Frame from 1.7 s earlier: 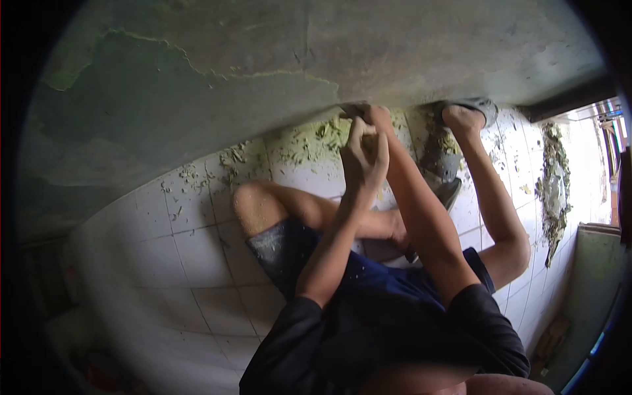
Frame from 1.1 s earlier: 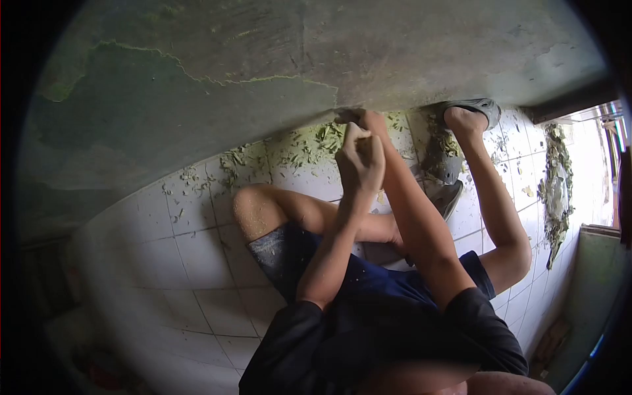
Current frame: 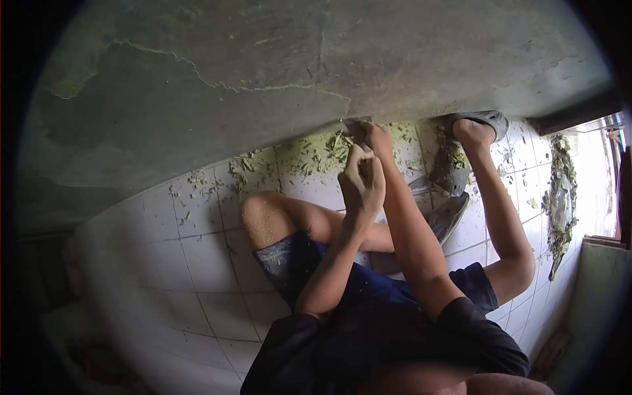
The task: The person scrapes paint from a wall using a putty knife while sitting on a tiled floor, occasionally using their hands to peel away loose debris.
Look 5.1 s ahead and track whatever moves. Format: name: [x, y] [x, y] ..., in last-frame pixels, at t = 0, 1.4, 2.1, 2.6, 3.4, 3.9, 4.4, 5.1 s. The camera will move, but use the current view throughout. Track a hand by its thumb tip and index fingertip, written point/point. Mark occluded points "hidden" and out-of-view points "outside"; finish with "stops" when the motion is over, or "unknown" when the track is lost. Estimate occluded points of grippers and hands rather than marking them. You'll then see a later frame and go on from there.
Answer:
wide-bladed metal putty knife: [357, 133] [366, 170] [372, 116] [365, 111] [372, 113] [369, 114] [363, 123] [363, 112]
left hand: [369, 152]/[368, 163] [350, 139]/[354, 153] [377, 120]/[381, 119] [370, 115]/[377, 113] [368, 112]/[376, 116] [370, 118]/[375, 124] [371, 124]/[372, 133] [358, 114]/[368, 125]
right hand: [355, 126]/[347, 125] [371, 179]/[365, 178] [390, 135]/[387, 128] [379, 124]/[378, 116] [370, 123]/[380, 135] [369, 128]/[380, 136] [363, 130]/[371, 136] [372, 121]/[377, 122]

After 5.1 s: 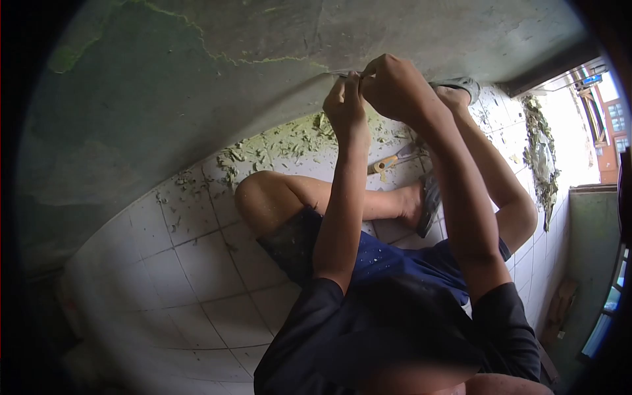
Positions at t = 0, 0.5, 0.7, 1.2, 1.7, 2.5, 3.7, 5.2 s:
wide-bladed metal putty knife: [357, 75] [356, 78] [349, 85] [350, 90] [345, 95] [355, 114] [374, 91] [362, 85]
left hand: [353, 78]/[363, 87] [352, 79]/[363, 90] [344, 82]/[354, 89] [355, 90]/[362, 97] [350, 96]/[354, 106] [347, 106]/[353, 111] [363, 86]/[365, 83] [354, 87]/[360, 84]
right hand: [368, 79]/[371, 83] [361, 83]/[374, 95] [353, 90]/[362, 95] [364, 98]/[371, 105] [355, 101]/[359, 107] [357, 125]/[365, 130] [395, 95]/[388, 93] [380, 95]/[383, 96]

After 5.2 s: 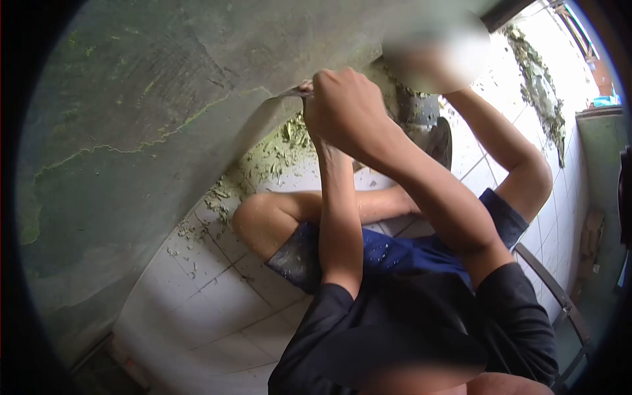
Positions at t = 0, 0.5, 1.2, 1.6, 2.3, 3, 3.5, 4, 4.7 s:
wide-bladed metal putty knife: [305, 92] [298, 103] [305, 106] [307, 103] [298, 115] [314, 118] [297, 116] [297, 116] [294, 112]
left hand: [303, 91]/[306, 87] [312, 92]/[319, 87] [317, 104]/[327, 99] [323, 102]/[335, 99] [322, 107]/[335, 104] [302, 113]/[315, 111] [307, 116]/[313, 125] [301, 115]/[306, 129] [295, 114]/[300, 128]
right hand: [325, 104]/[330, 103] [313, 112]/[322, 115] [318, 118]/[323, 121] [320, 116]/[326, 123] [310, 125]/[315, 129] [321, 129]/[320, 126] [304, 123]/[308, 123] stops

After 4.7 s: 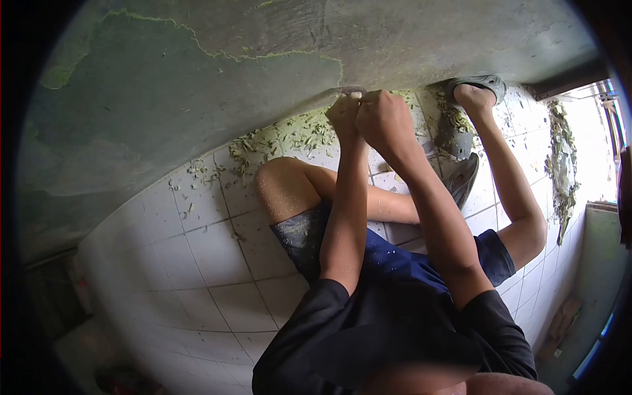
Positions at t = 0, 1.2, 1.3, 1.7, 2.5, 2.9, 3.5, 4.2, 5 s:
wide-bladed metal putty knife: [358, 94] [352, 94] [354, 96] [365, 108] [353, 111] [347, 104] [367, 80] [376, 109] [374, 108]
left hand: [356, 98]/[356, 111] [348, 99]/[349, 114] [348, 99]/[349, 114] [363, 109]/[364, 119] [339, 100]/[339, 110] [336, 85]/[336, 97] [363, 64]/[355, 67] [368, 88]/[362, 104] [362, 92]/[366, 102]
right hand: [365, 103]/[367, 109] [356, 108]/[357, 113] [356, 107]/[358, 114] [367, 121]/[372, 124] [360, 128]/[360, 118] [351, 134]/[355, 158] [368, 123]/[362, 140] [377, 129]/[376, 134] [382, 128]/[383, 115]

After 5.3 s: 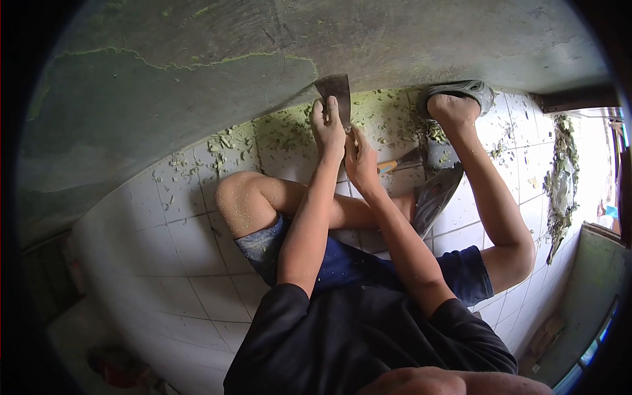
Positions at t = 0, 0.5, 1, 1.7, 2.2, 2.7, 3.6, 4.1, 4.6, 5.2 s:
wide-bladed metal putty knife: [344, 116] [345, 113] [349, 103] [346, 116] [345, 113] [338, 112] [348, 119] [337, 115] [344, 101] [276, 92]
left hand: [330, 97]/[335, 106] [332, 93]/[337, 103] [333, 87]/[339, 95] [335, 97]/[338, 109] [329, 97]/[333, 103] [324, 93]/[328, 102] [332, 99]/[337, 108] [324, 95]/[330, 106] [324, 85]/[332, 91] [261, 91]/[273, 88]
right hand: [347, 137]/[351, 125] [349, 136]/[353, 123] [359, 128]/[362, 112] [348, 138]/[353, 132] [351, 136]/[356, 128] [342, 135]/[347, 129] [350, 140]/[354, 130] [339, 136]/[344, 129] [352, 121]/[355, 110] [312, 109]/[314, 96]

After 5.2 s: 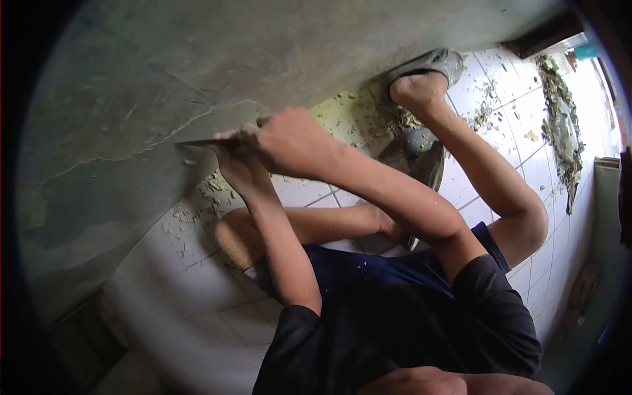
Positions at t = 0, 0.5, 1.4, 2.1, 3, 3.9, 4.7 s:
wide-bladed metal putty knife: [227, 141] [297, 138] [294, 130] [274, 130] [292, 139] [296, 138] [225, 129]
left hand: [217, 142]/[225, 137] [277, 120]/[283, 133] [269, 114]/[278, 128] [250, 118]/[262, 131] [271, 124]/[280, 138] [273, 125]/[284, 138] [194, 125]/[213, 136]
right hand: [261, 147]/[260, 134] [303, 153]/[306, 157] [299, 147]/[307, 152] [282, 147]/[290, 147] [295, 157]/[301, 157] [301, 155]/[307, 156] [245, 144]/[257, 143]

